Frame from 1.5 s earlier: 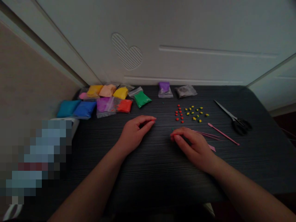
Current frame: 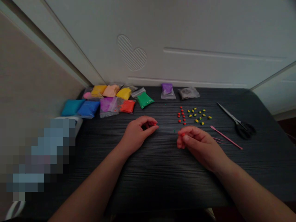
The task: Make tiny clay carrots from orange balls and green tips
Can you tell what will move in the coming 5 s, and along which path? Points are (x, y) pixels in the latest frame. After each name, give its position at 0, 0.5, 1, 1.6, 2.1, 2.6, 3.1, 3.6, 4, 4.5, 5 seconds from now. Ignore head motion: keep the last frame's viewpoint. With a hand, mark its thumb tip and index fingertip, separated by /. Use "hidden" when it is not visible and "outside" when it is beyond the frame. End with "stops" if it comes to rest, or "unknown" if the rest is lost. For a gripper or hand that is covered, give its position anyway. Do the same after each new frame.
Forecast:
small orange clay ball: (183, 134) (182, 133) (181, 133) (177, 141) (180, 143) (183, 144) (168, 146) (170, 143) stops
small orange clay piece: (156, 124) (156, 124) (157, 124) (156, 123) (157, 124) (157, 124) (158, 130) (157, 128) (157, 127) (158, 130) hidden
left hand: (158, 127)/(157, 124) (158, 125)/(156, 127) (158, 127)/(159, 123) (157, 127)/(160, 123) (160, 127)/(157, 129) (158, 127)/(159, 124) (161, 133)/(161, 131) (159, 134)/(161, 126) (158, 132)/(159, 125) (159, 130)/(159, 129) (161, 132)/(159, 131)
right hand: (184, 138)/(180, 136) (184, 134)/(185, 140) (181, 134)/(176, 132) (178, 143)/(173, 142) (180, 145)/(182, 147) (180, 147)/(180, 146) (170, 150)/(169, 147) (173, 149)/(169, 140) (181, 138)/(177, 133) (178, 137)/(174, 129) (172, 148)/(169, 138)

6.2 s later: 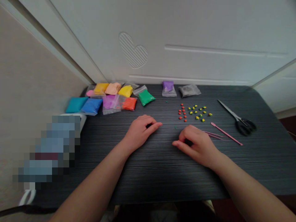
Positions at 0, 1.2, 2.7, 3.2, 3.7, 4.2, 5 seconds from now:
small orange clay ball: (173, 144) (168, 141) stops
left hand: (161, 126)/(158, 129) (158, 124)/(158, 122) stops
right hand: (176, 145)/(180, 145) (170, 147)/(167, 140) (173, 143)/(169, 139) (177, 130)/(178, 129) (179, 136)/(178, 135) (177, 130)/(176, 129) (177, 132)/(177, 131)

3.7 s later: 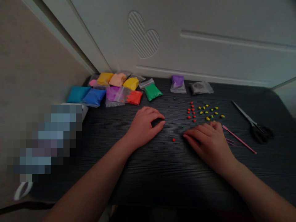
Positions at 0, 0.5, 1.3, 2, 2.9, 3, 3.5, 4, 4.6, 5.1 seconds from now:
right hand: (187, 137)/(185, 136) (185, 130)/(184, 129) (185, 132)/(184, 132) (187, 139)/(184, 133) (186, 136)/(185, 134) (188, 138)/(185, 133) (186, 145)/(179, 134) (186, 146)/(179, 134) (186, 147)/(179, 133) (184, 145)/(179, 130)

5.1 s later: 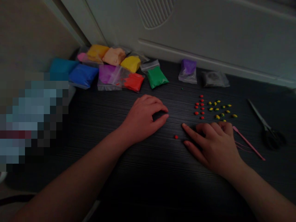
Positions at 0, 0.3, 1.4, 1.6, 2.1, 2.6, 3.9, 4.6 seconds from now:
right hand: (188, 144)/(183, 127) (190, 145)/(186, 126) (189, 133)/(188, 130) (190, 136)/(190, 131) (189, 133)/(188, 131) (188, 133)/(188, 131) (182, 143)/(182, 139) (178, 143)/(176, 137)

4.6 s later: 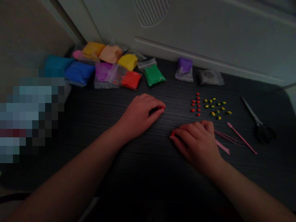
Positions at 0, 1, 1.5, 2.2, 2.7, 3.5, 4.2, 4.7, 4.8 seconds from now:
right hand: (175, 139)/(173, 134) (186, 143)/(181, 128) (186, 146)/(181, 128) (185, 147)/(181, 128) (189, 142)/(186, 125) (187, 142)/(184, 127) (187, 144)/(183, 128) (192, 140)/(189, 124) (191, 140)/(188, 125)

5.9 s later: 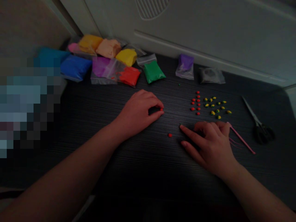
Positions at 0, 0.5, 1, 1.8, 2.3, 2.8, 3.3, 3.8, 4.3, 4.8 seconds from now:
flat pink clay knife: hidden hidden hidden hidden (228, 154) (228, 154) (228, 154) (228, 154) (228, 154) (206, 132)
right hand: (186, 143)/(183, 127) (186, 141)/(183, 126) (188, 137)/(187, 121) (192, 134)/(189, 119) (190, 130)/(188, 124) (186, 126)/(185, 125) (181, 132)/(179, 130) (203, 134)/(195, 125) (224, 158)/(222, 148) (211, 139)/(209, 140)

